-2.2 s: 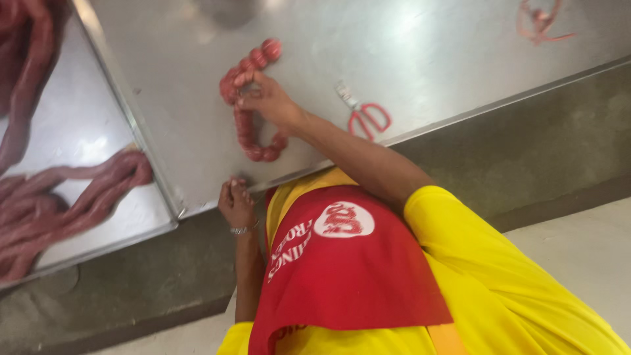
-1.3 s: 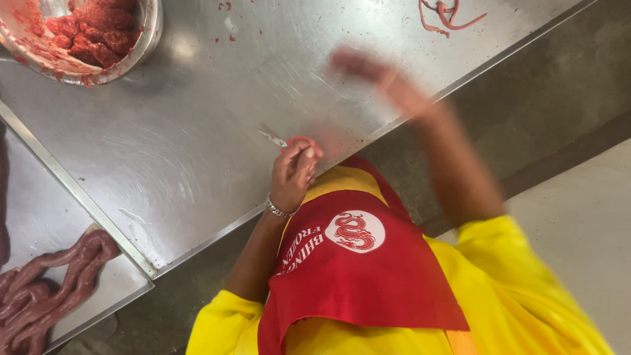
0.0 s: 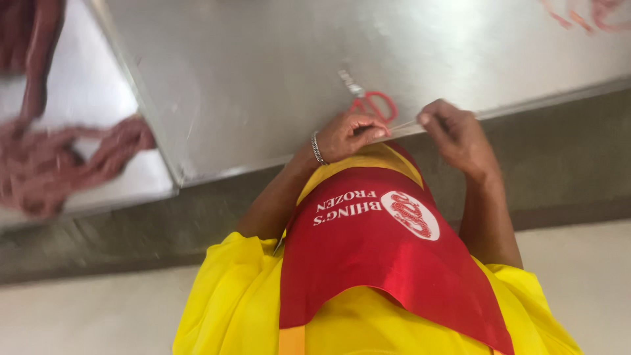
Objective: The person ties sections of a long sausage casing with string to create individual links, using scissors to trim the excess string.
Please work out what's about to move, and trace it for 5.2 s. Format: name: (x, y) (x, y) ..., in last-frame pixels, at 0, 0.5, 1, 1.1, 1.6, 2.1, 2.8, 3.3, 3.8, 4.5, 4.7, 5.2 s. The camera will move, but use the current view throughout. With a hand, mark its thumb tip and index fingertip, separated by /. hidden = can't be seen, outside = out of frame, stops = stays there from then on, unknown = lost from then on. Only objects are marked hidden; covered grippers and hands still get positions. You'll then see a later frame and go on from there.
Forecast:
long stuffed sausage casing: (69, 166) (69, 166) (69, 166) (69, 166) (69, 166) (69, 166) (69, 166) (69, 166) (99, 164) (28, 204) (139, 139) (180, 113)
red-handled scissors: (366, 101) (366, 101) (366, 101) (366, 101) (366, 101) (366, 101) (366, 101) (366, 101) (458, 85) (485, 59) stops
thin white string: (402, 127) (316, 134) (287, 121) (284, 118) (288, 131) (291, 129) (278, 112) hidden hidden hidden hidden hidden
left hand: (384, 134)/(390, 131) (294, 122)/(304, 126) (289, 124)/(300, 129) (285, 124)/(295, 127) (280, 125)/(284, 123) (275, 124)/(283, 126) (277, 122)/(285, 122) (261, 129)/(250, 119) (211, 127)/(183, 113) (205, 73)/(204, 65) (310, 31)/(299, 20) (253, 114)/(223, 91)
right hand: (423, 123)/(423, 126) (329, 143)/(331, 153) (306, 125)/(279, 121) (307, 120)/(278, 111) (287, 137)/(286, 132) (287, 120)/(297, 122) (292, 113)/(275, 99) (354, 81)/(367, 51) (447, 103)/(492, 71) (546, 65)/(548, 69) (519, 74)/(549, 63) (477, 89)/(542, 75)

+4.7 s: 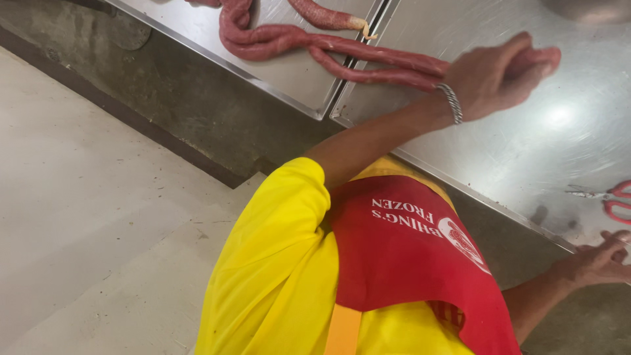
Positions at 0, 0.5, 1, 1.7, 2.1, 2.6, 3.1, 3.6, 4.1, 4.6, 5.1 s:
long stuffed sausage casing: (360, 54) (387, 61) (380, 63) (388, 39) (603, 87) (540, 121) (549, 124) (540, 95) (475, 87) (473, 83) (469, 93)
red-handled scissors: (609, 197) (609, 197) (609, 197) (609, 197) (609, 197) outside (623, 206) outside outside stops
thin white string: hidden hidden hidden hidden hidden outside (627, 223) (597, 230) (568, 237) (565, 212) (579, 217)
left hand: (536, 74)/(527, 53) (387, 89)/(384, 48) (274, 19)/(222, 15) outside (485, 96)/(510, 40) (426, 131)/(445, 100) (470, 171)/(502, 137) (487, 122)/(508, 101) (409, 163)/(412, 130) (425, 148)/(433, 115) (438, 163)/(439, 149)
right hand: (628, 238)/outside (577, 219)/outside (577, 217)/outside (579, 219)/(630, 234) (573, 211)/outside (601, 203)/outside (595, 212)/outside (602, 229)/outside (532, 223)/(608, 245) (528, 204)/(601, 212) (542, 205)/(620, 219)

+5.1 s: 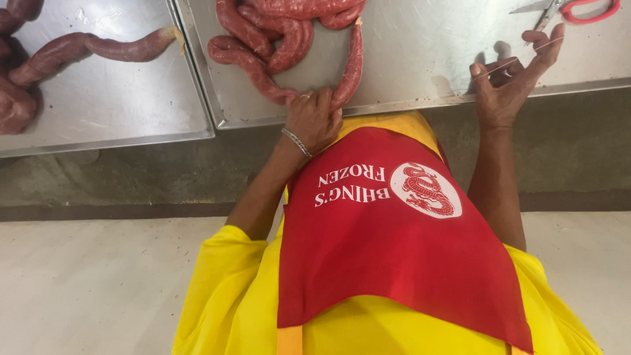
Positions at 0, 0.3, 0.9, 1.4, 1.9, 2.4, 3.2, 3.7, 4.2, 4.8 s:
long stuffed sausage casing: (284, 41) (283, 38) (272, 41) (271, 51) (267, 59) (263, 48) (259, 51) (256, 56) (258, 57) (240, 51)
thin white string: (513, 61) (516, 55) (510, 53) (372, 41) (370, 64) (389, 88) (369, 79) (403, 81) (403, 78) (422, 76)
left hand: (337, 109)/(327, 96) (341, 94)/(317, 87) (361, 70)/(352, 48) (350, 105)/(344, 80) (350, 102)/(340, 43) (367, 96)/(351, 70) (347, 100)/(356, 50) (391, 83)/(396, 71) (390, 71)/(395, 69) (379, 94)/(382, 98)
right hand: (471, 73)/(555, 36) (478, 70)/(562, 33) (482, 70)/(547, 29) (370, 100)/(361, 46) (370, 69)/(363, 56) (391, 48)/(390, 45) (401, 73)/(400, 67) (409, 80)/(409, 76) (398, 87)/(410, 43) (484, 31)/(462, 50)

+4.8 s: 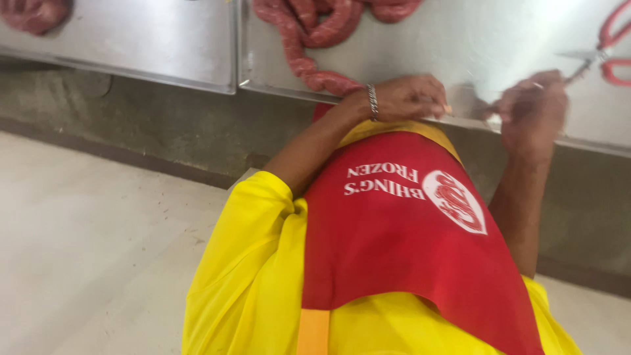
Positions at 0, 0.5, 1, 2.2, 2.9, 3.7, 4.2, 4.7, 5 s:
long stuffed sausage casing: (320, 32) (337, 23) (315, 31) (352, 21) (358, 8) (358, 22) (364, 13) (354, 21) (347, 18)
thin white string: (483, 106) (481, 90) (468, 84) (445, 106) (446, 106) (444, 106) (479, 135) (471, 95) (453, 96)
left hand: (441, 111)/(440, 116) (405, 70)/(414, 86) (396, 55)/(402, 73) (462, 93)/(456, 104) (430, 89)/(439, 90) (453, 91)/(447, 45) (445, 88)/(447, 100) (460, 110)/(467, 89) (448, 99)/(454, 69)
right hand: (560, 80)/(530, 92) (533, 112)/(535, 116) (543, 101)/(595, 79) (462, 108)/(461, 110) (464, 128)/(458, 126) (437, 141)/(439, 122) (548, 192)/(535, 177) (474, 108)/(474, 81) (467, 81)/(464, 76)

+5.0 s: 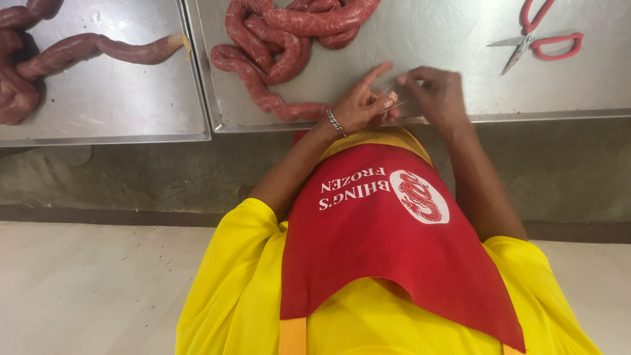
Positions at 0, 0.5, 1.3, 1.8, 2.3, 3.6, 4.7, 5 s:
long stuffed sausage casing: (281, 47) (285, 58) (265, 71) (294, 28) outside outside outside (373, 4)
thin white string: (396, 97) (460, 100) hidden hidden hidden hidden hidden hidden
left hand: (391, 101)/(391, 71) (378, 71)/(386, 79) (253, 40)/(246, 27) (272, 11)/outside (301, 23)/outside outside (383, 38)/outside (376, 91)/(367, 39)
right hand: (403, 81)/(401, 77) (533, 124)/(532, 129) (397, 100)/(397, 86) (400, 24)/outside unknown

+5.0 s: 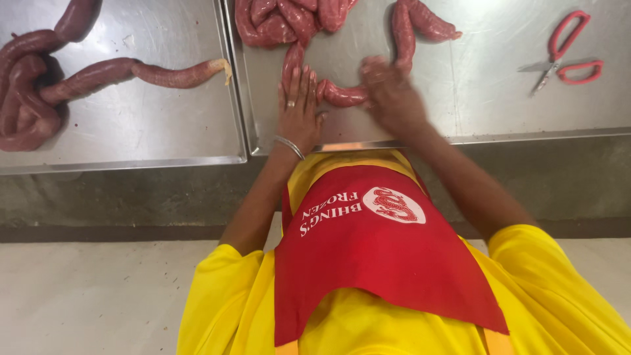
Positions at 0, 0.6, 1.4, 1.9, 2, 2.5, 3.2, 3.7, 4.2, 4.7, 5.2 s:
long stuffed sausage casing: (315, 41) (295, 66) (279, 82) (262, 96) (257, 89) (280, 97) (286, 101) (287, 95) (295, 105) (292, 97) (301, 95)
left hand: (328, 115)/(311, 71) (309, 150)/(301, 147) (299, 141)/(284, 130) (305, 144)/(299, 136) (307, 148)/(296, 137) (313, 138)/(294, 124) (309, 150)/(300, 137) (310, 151)/(301, 126) (342, 159)/(330, 132) (308, 128)/(314, 155) (320, 131)/(316, 135)
right hand: (364, 105)/(363, 67) (329, 123)/(321, 86) (376, 75)/(386, 30) (302, 144)/(302, 123) (332, 120)/(335, 108) (424, 96)/(423, 60) (318, 141)/(324, 134) (365, 117)/(368, 100) (388, 133)/(394, 126) (328, 142)/(319, 116) (313, 128)/(322, 123)

